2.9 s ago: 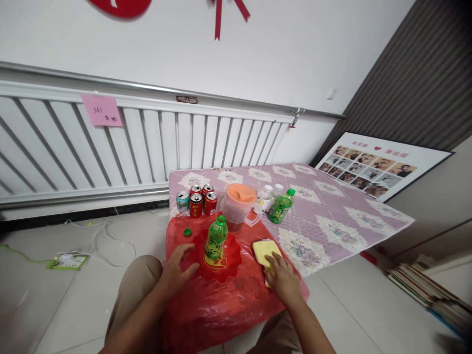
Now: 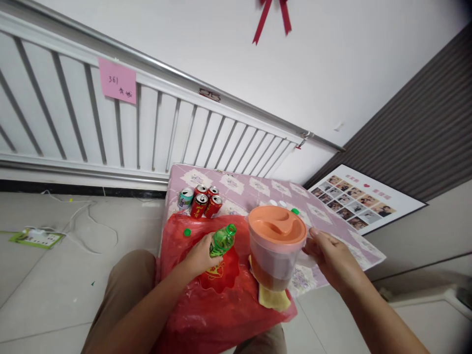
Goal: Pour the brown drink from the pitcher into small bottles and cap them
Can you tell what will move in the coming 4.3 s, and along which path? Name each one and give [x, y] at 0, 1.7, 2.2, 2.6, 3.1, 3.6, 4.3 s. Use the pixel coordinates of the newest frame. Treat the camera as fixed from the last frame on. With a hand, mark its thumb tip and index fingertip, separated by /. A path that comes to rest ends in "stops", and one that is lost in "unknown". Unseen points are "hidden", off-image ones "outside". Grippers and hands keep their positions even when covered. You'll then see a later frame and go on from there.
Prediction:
right hand: [309, 227]/[316, 248] [280, 212]/[296, 228] [278, 212]/[300, 225] [278, 210]/[300, 222] [278, 210]/[298, 222] [278, 210]/[297, 222] [275, 209]/[293, 221]

